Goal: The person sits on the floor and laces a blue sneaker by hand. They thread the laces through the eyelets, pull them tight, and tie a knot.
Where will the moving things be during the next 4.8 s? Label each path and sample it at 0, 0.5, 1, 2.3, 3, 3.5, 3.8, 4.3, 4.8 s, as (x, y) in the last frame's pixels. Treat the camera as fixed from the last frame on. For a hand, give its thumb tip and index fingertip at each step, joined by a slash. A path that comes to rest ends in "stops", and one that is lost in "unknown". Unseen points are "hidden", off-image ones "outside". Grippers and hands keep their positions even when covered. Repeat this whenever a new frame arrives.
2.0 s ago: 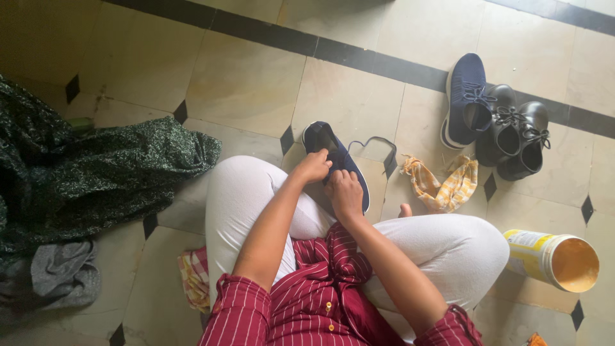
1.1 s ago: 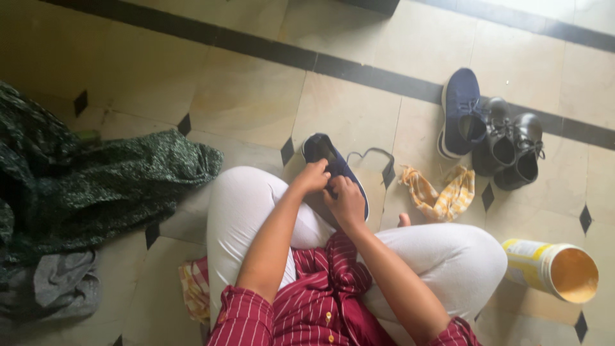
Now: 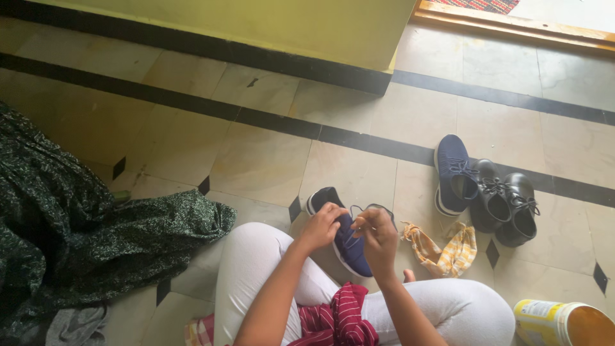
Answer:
navy blue sneaker: (341, 231) (339, 234) (334, 232) (334, 229) (331, 229) (331, 228) (329, 229) (330, 227) (331, 233)
navy shoelace: (353, 219) (345, 224) (342, 220) (344, 216) (336, 220) (318, 230) (313, 231) (315, 231) (315, 236)
left hand: (340, 224)/(346, 214) (335, 233)/(336, 229) (326, 225)/(329, 223) (324, 223)/(323, 219) (301, 213)/(302, 212) (261, 199)/(261, 202) (248, 188)/(251, 190) (236, 186)/(240, 188) (235, 188)/(238, 190)
right hand: (361, 220)/(360, 218) (352, 230)/(347, 222) (342, 251)/(339, 233) (342, 249)/(340, 237) (331, 247)/(334, 237) (330, 260)/(336, 235) (329, 252)/(335, 234) (340, 241)/(347, 214) (347, 227)/(347, 223)

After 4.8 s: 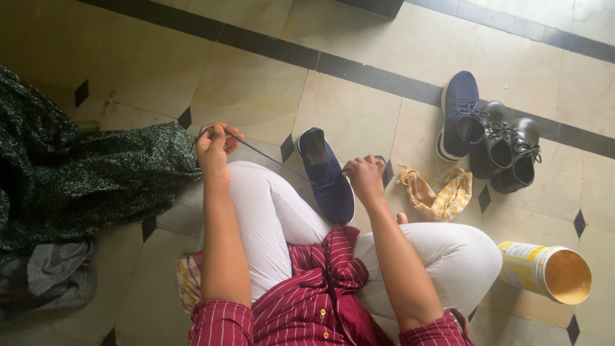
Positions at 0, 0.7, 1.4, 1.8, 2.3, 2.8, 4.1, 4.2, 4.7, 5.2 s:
navy blue sneaker: (326, 177) (341, 171) (359, 166) (359, 166) (359, 166) (359, 166) (341, 175) stops
navy shoelace: (309, 181) (322, 165) (348, 168) (390, 192) (400, 212) (391, 215) (356, 185) (356, 184) (362, 183) (363, 182)
left hand: (220, 125)/(224, 128) (218, 129)/(221, 131) (251, 137)/(248, 136) (391, 212)/(395, 204) (397, 221)/(403, 208) (388, 217)/(392, 216) (338, 175)/(339, 166) stops
right hand: (343, 171)/(344, 167) (390, 176)/(383, 174) (474, 192)/(482, 186) (406, 199)/(430, 195) (398, 211)/(423, 215) (364, 205)/(372, 193) (386, 213)/(393, 204) (388, 212)/(395, 203) (394, 205)/(403, 196) (400, 204)/(406, 195)

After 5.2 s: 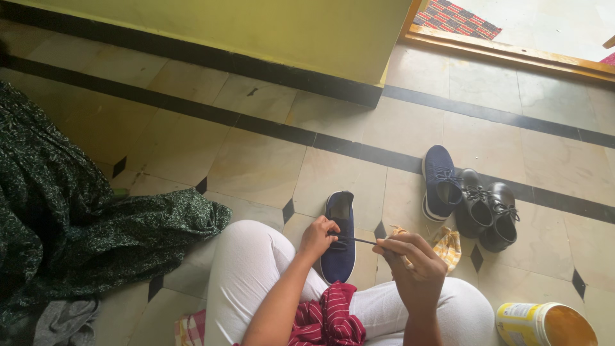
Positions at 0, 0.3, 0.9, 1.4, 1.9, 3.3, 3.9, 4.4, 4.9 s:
navy shoelace: (355, 239) (352, 241) (357, 242) (364, 243) (364, 241) (330, 237) (326, 234) (324, 233) (333, 233)
left hand: (336, 239)/(337, 231) (336, 239)/(337, 231) (337, 237)/(337, 233) (342, 237)/(342, 233) (348, 234)/(350, 230) (237, 197)/(238, 191) (220, 193)/(225, 191) (223, 195)/(223, 193) (220, 195)/(217, 195)
right hand: (380, 248)/(383, 239) (373, 253)/(375, 245) (383, 257)/(390, 246) (397, 259)/(406, 248) (394, 260)/(400, 249) (396, 249)/(401, 249) (404, 243)/(411, 228) (404, 244)/(403, 242) (441, 233)/(450, 242)

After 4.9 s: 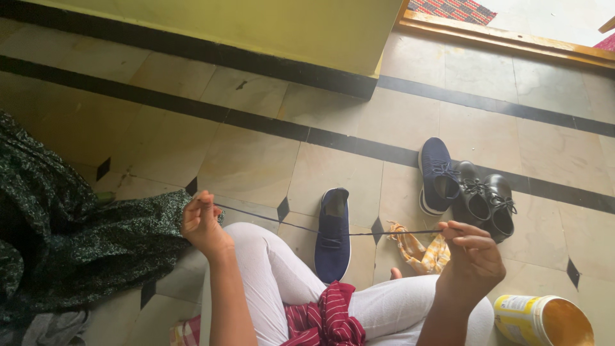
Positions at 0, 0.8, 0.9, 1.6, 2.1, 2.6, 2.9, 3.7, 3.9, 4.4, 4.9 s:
navy shoelace: (331, 234) (369, 245) (371, 245) (364, 242) (376, 249) (350, 244) (352, 251) (330, 240) (333, 241) (338, 243) (342, 245)
left hand: (210, 195)/(207, 195) (363, 248)/(368, 235) (366, 250)/(369, 236) (364, 244)/(361, 232) (371, 251)/(375, 241) (345, 253)/(355, 230) (341, 252)/(349, 239) (227, 194)/(231, 193) (198, 201)/(176, 216) (329, 231)/(330, 212) (327, 232)/(328, 212)
right hand: (444, 232)/(454, 242) (372, 248)/(392, 237) (371, 248)/(395, 238) (353, 243)/(353, 232) (350, 246)/(347, 231) (355, 243)/(353, 235) (358, 249)/(354, 243) (364, 245)/(365, 239) (366, 245)/(368, 238) (372, 246)/(377, 239) (374, 254)/(378, 249)

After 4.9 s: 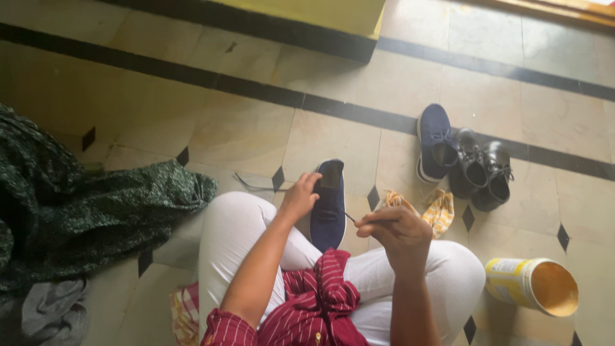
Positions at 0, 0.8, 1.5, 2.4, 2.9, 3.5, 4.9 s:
navy blue sneaker: (329, 206) (329, 207) (329, 199) (324, 193) stops
navy shoelace: (333, 212) (335, 212) (334, 200) (325, 210) (321, 209) (317, 207) (315, 201)
left hand: (319, 196)/(320, 176) (326, 206)/(323, 191) (321, 208)/(322, 197) (313, 202)/(322, 194) (318, 202)/(321, 200) (312, 197)/(315, 197) (306, 195)/(307, 197)
right hand: (367, 222)/(371, 217) (367, 236)/(368, 228) (398, 240)/(389, 233) (325, 210)/(328, 207) (321, 209)/(327, 210) (317, 207)/(323, 208) (313, 205)/(317, 203)

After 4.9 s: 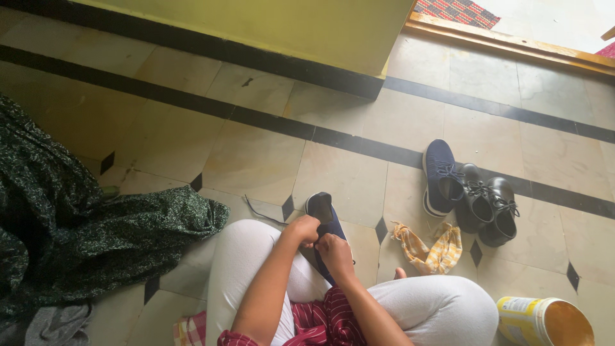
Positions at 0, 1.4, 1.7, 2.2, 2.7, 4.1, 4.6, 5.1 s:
left hand: (311, 235)/(312, 237) (314, 234)/(318, 234) (313, 235)/(317, 227) (313, 235)/(320, 228) (311, 234)/(320, 221) (320, 229)/(318, 232) (317, 230)/(321, 226) (317, 230)/(321, 220)

